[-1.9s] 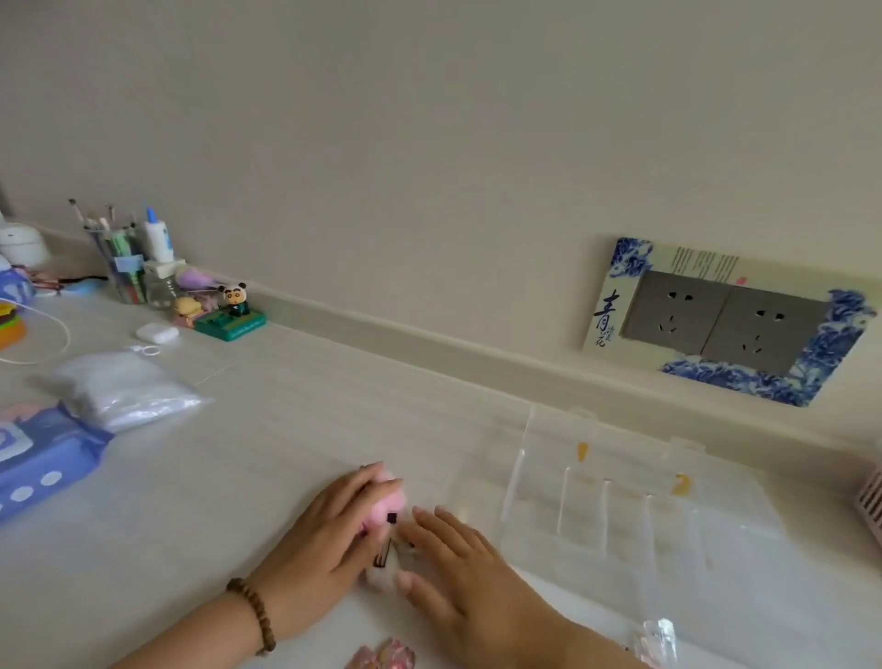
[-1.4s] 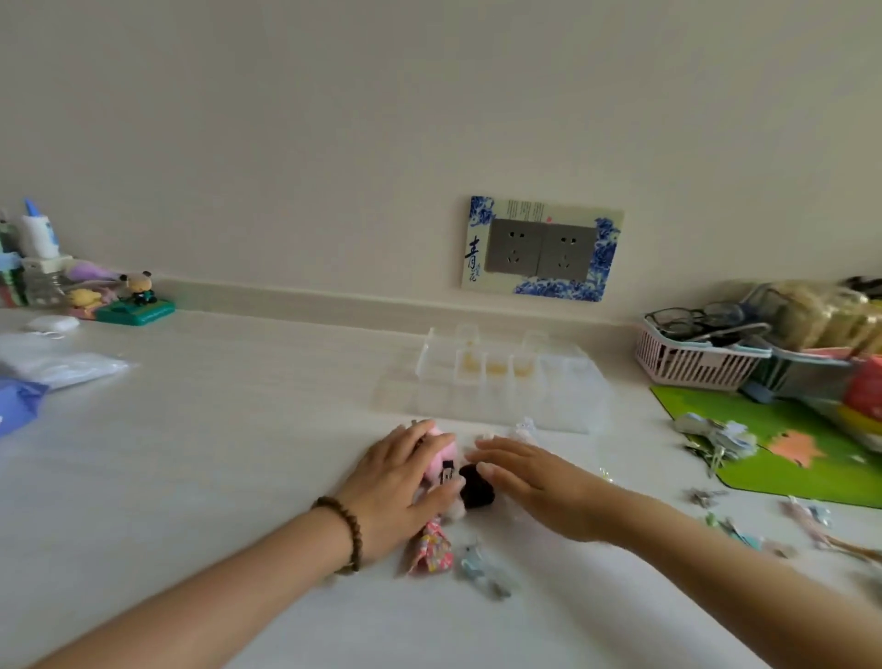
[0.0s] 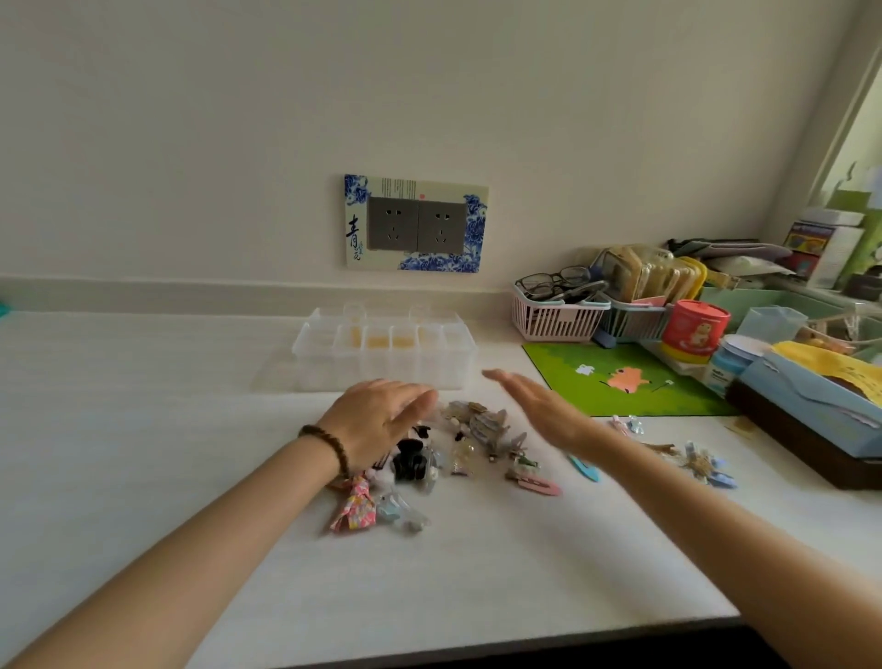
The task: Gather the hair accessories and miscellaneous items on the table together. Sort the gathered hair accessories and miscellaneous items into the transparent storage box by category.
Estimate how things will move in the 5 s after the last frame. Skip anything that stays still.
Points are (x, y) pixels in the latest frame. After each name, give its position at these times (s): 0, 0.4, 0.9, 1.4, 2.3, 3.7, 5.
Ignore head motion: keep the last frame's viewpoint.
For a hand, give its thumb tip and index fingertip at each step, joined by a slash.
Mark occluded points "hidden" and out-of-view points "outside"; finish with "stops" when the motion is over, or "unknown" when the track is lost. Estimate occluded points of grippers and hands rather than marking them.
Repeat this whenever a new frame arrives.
pink plush hair clip: hidden hidden hidden (378, 426) (375, 446) (353, 457) (353, 457)
pink floral bow: (354, 503) (355, 500) (355, 498) (366, 487) (335, 535) stops
black claw clip: (409, 461) (409, 461) (409, 461) (388, 458) (389, 496) stops
small blue gingham lace bow: hidden hidden hidden hidden (420, 445) (424, 425) (424, 425)
large blue gingham lace bow: (703, 465) (681, 487) (470, 491) (425, 480) (467, 523) stops
iridescent blue flower clip: hidden hidden hidden (478, 428) hidden hidden (484, 446)
pink oval snap clip: (535, 483) (535, 483) (441, 501) hidden hidden hidden hidden
left hand: (433, 394)/(442, 388) (437, 431)/(443, 407) (436, 437)/(429, 393) (409, 519)/(375, 393) (414, 408)/(412, 403) (329, 366)/(347, 353) (349, 371)/(363, 357)
right hand: (499, 375)/(482, 371) (632, 427)/(622, 416) (448, 423)/(452, 408) (416, 454)/(418, 412) (422, 395)/(401, 411) (380, 414)/(385, 406) (402, 392)/(397, 390)

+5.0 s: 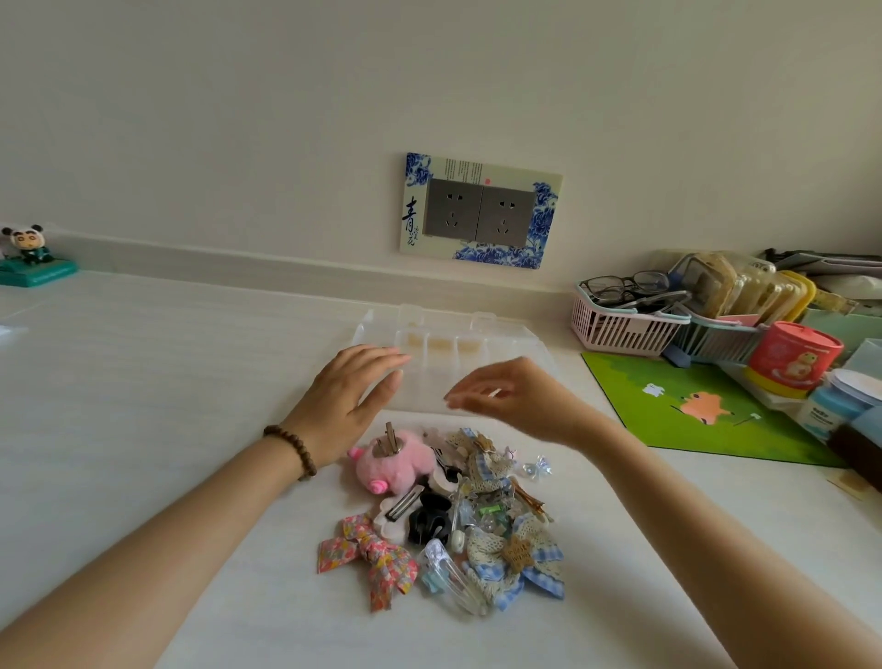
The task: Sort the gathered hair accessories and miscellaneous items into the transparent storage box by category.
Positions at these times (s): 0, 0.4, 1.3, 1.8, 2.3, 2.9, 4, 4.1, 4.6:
small blue gingham lace bow: (478, 457) (478, 457) (478, 457) (478, 457) (508, 463) (508, 447) (470, 358) stops
thin pin with round ornament: (444, 441) (441, 442) (504, 349) hidden hidden hidden hidden hidden hidden
left hand: (398, 372)/(412, 354) (396, 373)/(412, 354) (399, 373)/(415, 353) (400, 374)/(416, 354) (402, 374)/(414, 354) (439, 382)/(455, 360) (433, 378)/(452, 363) (432, 379)/(451, 364) (516, 526)/(523, 482)
right hand: (452, 400)/(446, 395) (425, 434)/(423, 426) (509, 324)/(516, 323) (508, 354)/(499, 347) (493, 464)/(502, 435) (494, 454)/(510, 426) (473, 339)/(471, 372) (471, 346)/(462, 366) (533, 522)/(535, 503)

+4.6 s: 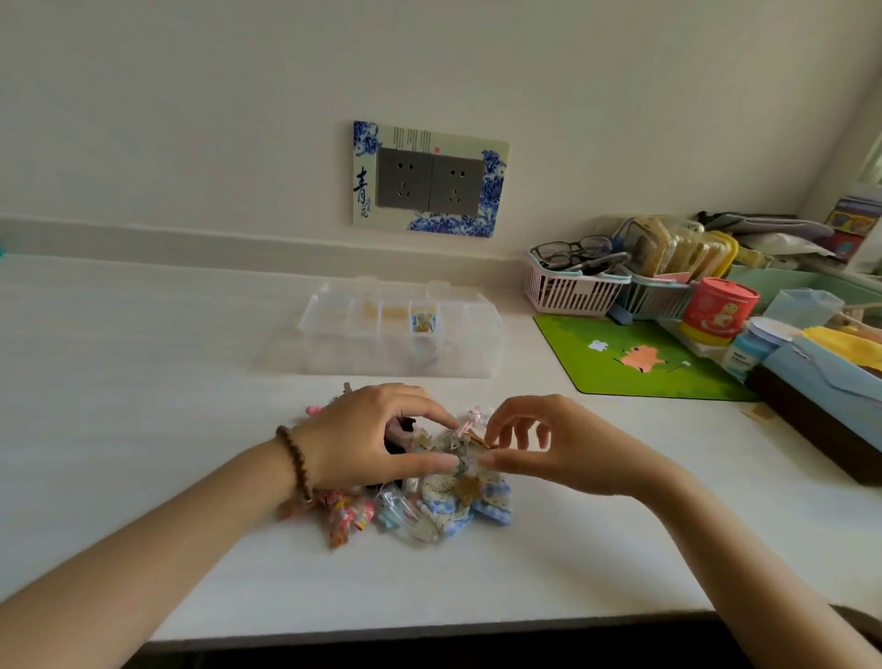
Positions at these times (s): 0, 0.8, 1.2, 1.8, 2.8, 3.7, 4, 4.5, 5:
pink plush hair clip: (317, 411) (317, 411) (317, 411) (317, 411) (340, 368) (313, 298) (314, 296) (316, 316) (316, 316)
large blue gingham lace bow: (466, 490) (446, 338) (430, 300) (426, 317) stops
left hand: (461, 461)/(470, 426) (427, 337)/(426, 344) (373, 329)/(375, 315) (369, 331)/(375, 320) (365, 399)/(362, 350) (296, 294)/(325, 283) (298, 288)/(325, 278) (303, 298)/(313, 273) (330, 322)/(351, 315)
right hand: (477, 458)/(482, 445) (449, 333)/(458, 308) (419, 294)/(432, 278) (422, 303)/(421, 326) (374, 353)/(379, 338) (329, 279)/(337, 286) (334, 275)/(341, 277) (344, 274)/(343, 279) (382, 386)/(375, 380)

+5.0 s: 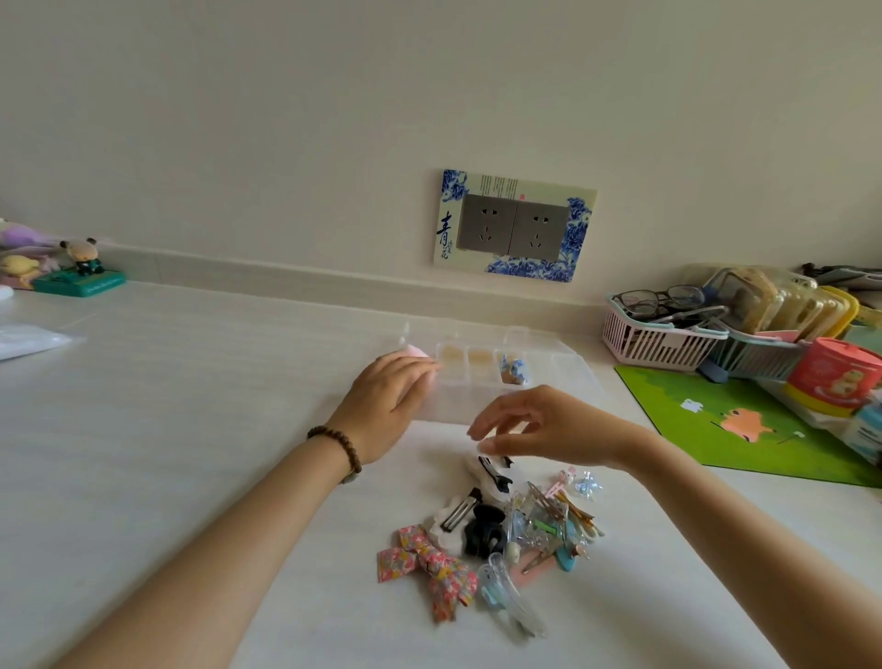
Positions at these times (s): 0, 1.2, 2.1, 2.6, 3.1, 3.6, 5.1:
white scalloped hair clip: (455, 517) (455, 517) (455, 517) (466, 483) (508, 328) (485, 379) (485, 379)
white oval hair clip: (492, 475) (485, 369) (485, 382) (485, 382) (485, 382) hidden hidden
left hand: (429, 371)/(442, 361) (437, 376)/(447, 364) (482, 416)/(464, 427) (464, 499)/(455, 480) (450, 372)/(440, 336) (436, 385)/(434, 356) (430, 386)/(435, 361)
right hand: (481, 442)/(469, 433) (473, 355)/(478, 342) (466, 487)/(470, 470) (481, 455)/(481, 456) (506, 317)/(511, 302) (486, 349)/(480, 343) (459, 333)/(453, 342)

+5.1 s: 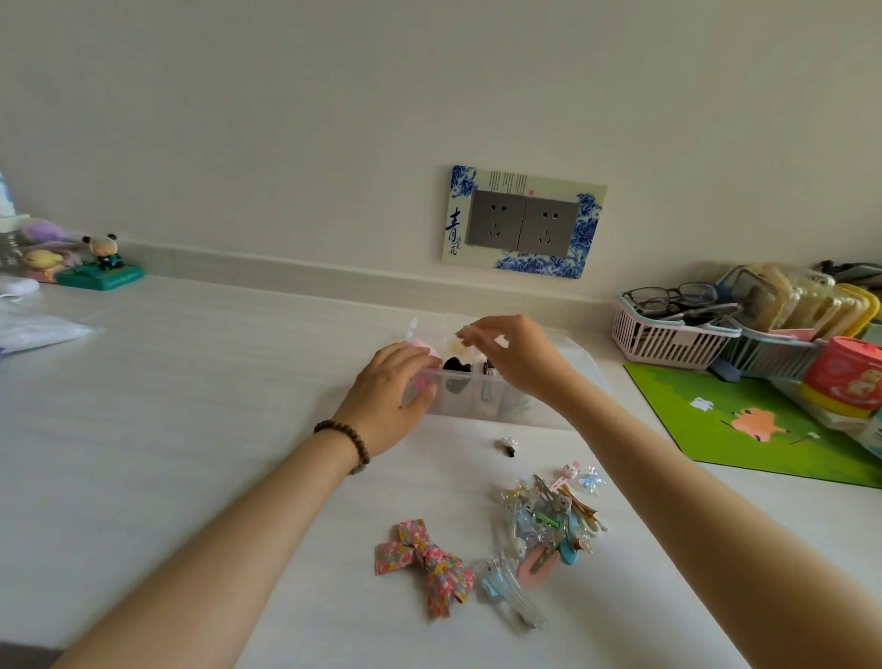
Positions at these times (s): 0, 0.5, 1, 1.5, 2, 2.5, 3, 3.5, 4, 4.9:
pink floral bow: (426, 560) (427, 560) (451, 441) (511, 341) (490, 355) (488, 362) stops
tiny black and white claw clip: (509, 447) (509, 447) (509, 447) (509, 447) (509, 447) (509, 447) (509, 447) (506, 443) (499, 460) (486, 367)
left hand: (435, 379)/(441, 355) (414, 566)/(444, 524) (465, 455)/(439, 439) (485, 403)/(462, 368) (473, 396)/(459, 365) (470, 395)/(463, 352) (471, 380)/(463, 371) (465, 379)/(460, 374) (464, 375)/(464, 352) (449, 378)/(444, 349)
right hand: (464, 327)/(459, 336) (468, 438)/(456, 448) (473, 432)/(464, 410) (523, 322)/(526, 313) (479, 332)/(485, 331) (494, 340)/(496, 359) (494, 341)/(478, 364) (501, 448)/(494, 434) (497, 449)/(491, 430) (492, 374)/(487, 363)

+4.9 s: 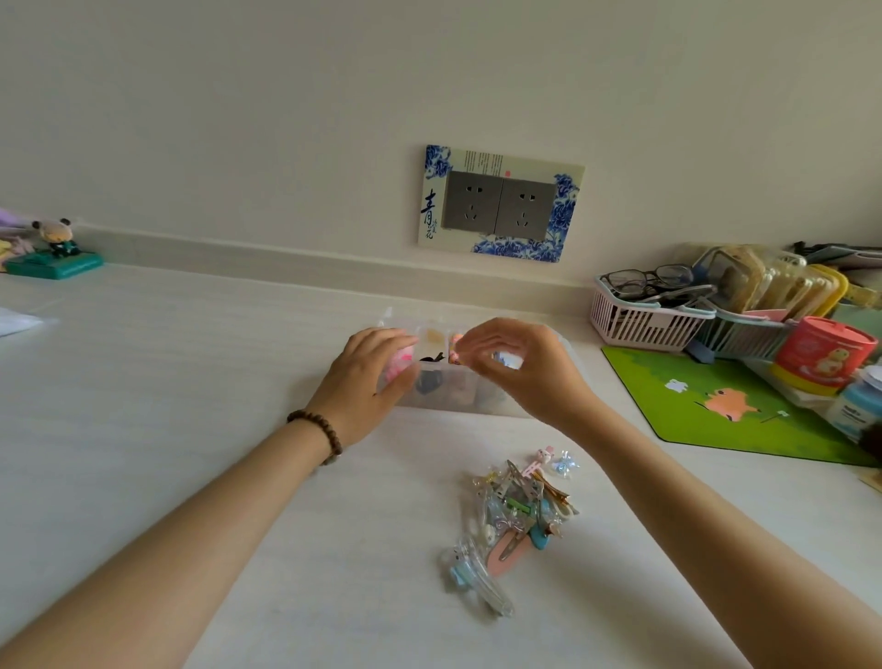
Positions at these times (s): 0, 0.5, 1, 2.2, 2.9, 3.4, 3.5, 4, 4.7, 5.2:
long clear hair clip: (481, 581) (477, 578) (467, 561) (525, 363) hidden hidden hidden hidden hidden hidden
clear clip with blue ornament: (492, 519) (492, 519) (492, 519) (492, 519) (472, 504) (549, 330) (545, 330) (528, 363) (528, 363) hidden
iridescent blue flower clip: (564, 463) (564, 463) (564, 463) (564, 463) (564, 463) (564, 463) (564, 463) (564, 463) (565, 458) (446, 324)
left hand: (419, 364)/(416, 335) (421, 363)/(418, 340) (429, 368)/(431, 346) (444, 377)/(445, 349) (443, 378)/(444, 353) (445, 378)/(445, 352) (445, 379)/(445, 352) (443, 380)/(444, 353) (437, 373)/(439, 350) (425, 372)/(415, 330)
right hand: (463, 359)/(458, 348) (473, 584)/(446, 531) (448, 568)/(442, 517) (543, 320)/(541, 308) (466, 512)/(445, 486) (541, 320)/(549, 302) (540, 317)/(550, 305) (547, 399)/(539, 392) (566, 470)/(559, 454) (454, 328)/(457, 315)

